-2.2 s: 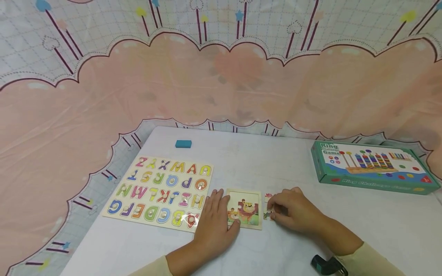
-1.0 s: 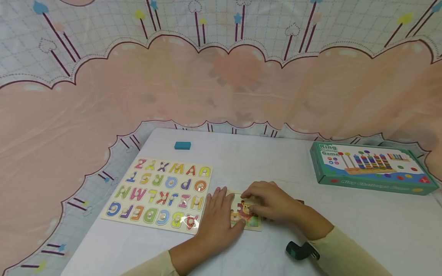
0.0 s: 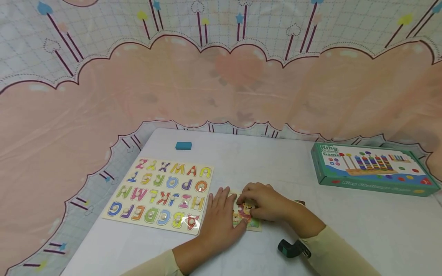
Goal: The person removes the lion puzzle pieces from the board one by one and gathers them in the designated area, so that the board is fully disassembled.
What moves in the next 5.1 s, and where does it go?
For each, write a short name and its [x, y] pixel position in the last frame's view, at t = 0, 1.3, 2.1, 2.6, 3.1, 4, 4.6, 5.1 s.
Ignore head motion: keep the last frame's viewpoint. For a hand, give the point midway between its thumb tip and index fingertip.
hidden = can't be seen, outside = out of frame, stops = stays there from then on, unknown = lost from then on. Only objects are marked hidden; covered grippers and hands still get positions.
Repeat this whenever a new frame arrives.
orange and red lion center puzzle piece: [244, 209] [245, 208] [246, 206] [252, 205] [262, 210] [282, 214] [284, 217] [284, 217]
right hand: [241, 208] [240, 208] [237, 206] [244, 206] [254, 211] [274, 214] [276, 216] [278, 216]

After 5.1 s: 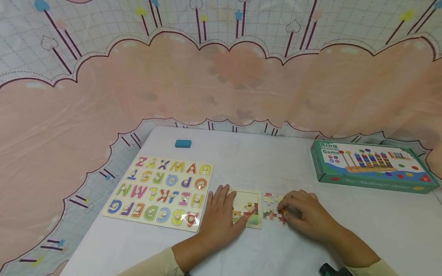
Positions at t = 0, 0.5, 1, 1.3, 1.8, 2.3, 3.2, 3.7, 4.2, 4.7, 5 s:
yellow and brown edge puzzle piece: [252, 208] [252, 208] [252, 208] [252, 208] [252, 208] [252, 207] [252, 207] [253, 206] [257, 206] [267, 210] [273, 210]
left hand: [236, 203] [236, 205] [237, 204] [243, 204] stops
right hand: [277, 214] [278, 204] [269, 198] [260, 199] [247, 205] [247, 208] [247, 209] [247, 206] [252, 205] [261, 208] [268, 209]

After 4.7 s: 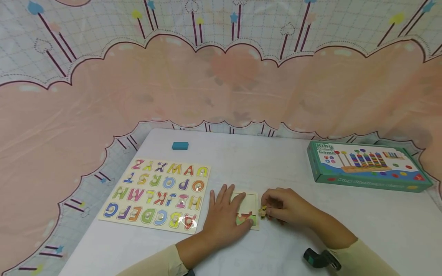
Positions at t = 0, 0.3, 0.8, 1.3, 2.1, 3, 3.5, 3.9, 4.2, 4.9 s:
yellow and brown edge puzzle piece: [264, 211] [270, 212] [283, 210] [292, 215] [296, 219] [296, 219] hidden hidden hidden [300, 219]
right hand: [258, 209] [265, 210] [277, 209] [286, 213] [289, 217] [286, 216] [272, 213] [251, 212] [235, 213] [224, 217]

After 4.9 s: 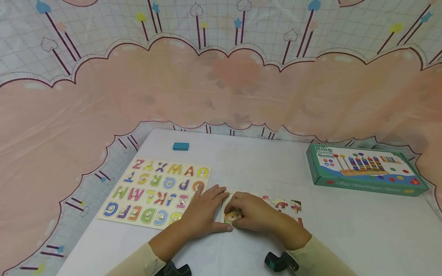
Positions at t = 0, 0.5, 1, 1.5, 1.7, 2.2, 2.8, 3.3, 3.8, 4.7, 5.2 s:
lion cub corner puzzle piece: [231, 218] [231, 217] [231, 217] [231, 217] [231, 217] [232, 216] [232, 217] [240, 215] [253, 209] [266, 228] [266, 233]
right hand: [224, 218] [226, 217] [226, 217] [226, 217] [227, 217] [226, 217] [227, 216] [233, 211] [247, 206] [261, 226] [261, 230]

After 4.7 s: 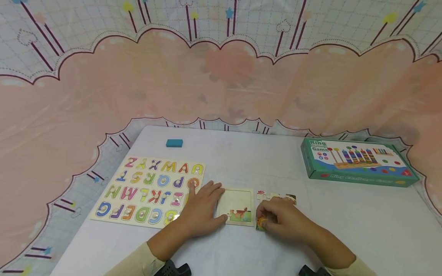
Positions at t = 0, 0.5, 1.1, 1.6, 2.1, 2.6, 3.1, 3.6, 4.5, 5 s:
right hand: [256, 221] [256, 226] [255, 227] [243, 213] [229, 209] [226, 212] [228, 215] [229, 215] [228, 214] [233, 210]

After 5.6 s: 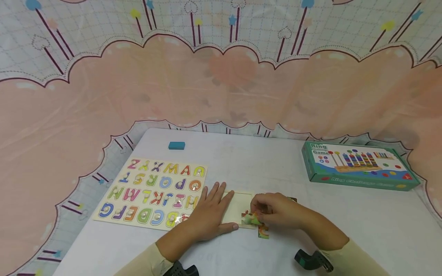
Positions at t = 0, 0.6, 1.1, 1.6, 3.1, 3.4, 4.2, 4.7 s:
lion legs and grass puzzle piece: [256, 219] [273, 228] [280, 233] stops
right hand: [249, 215] [266, 225] [272, 232] [272, 232] [252, 213] [244, 218] stops

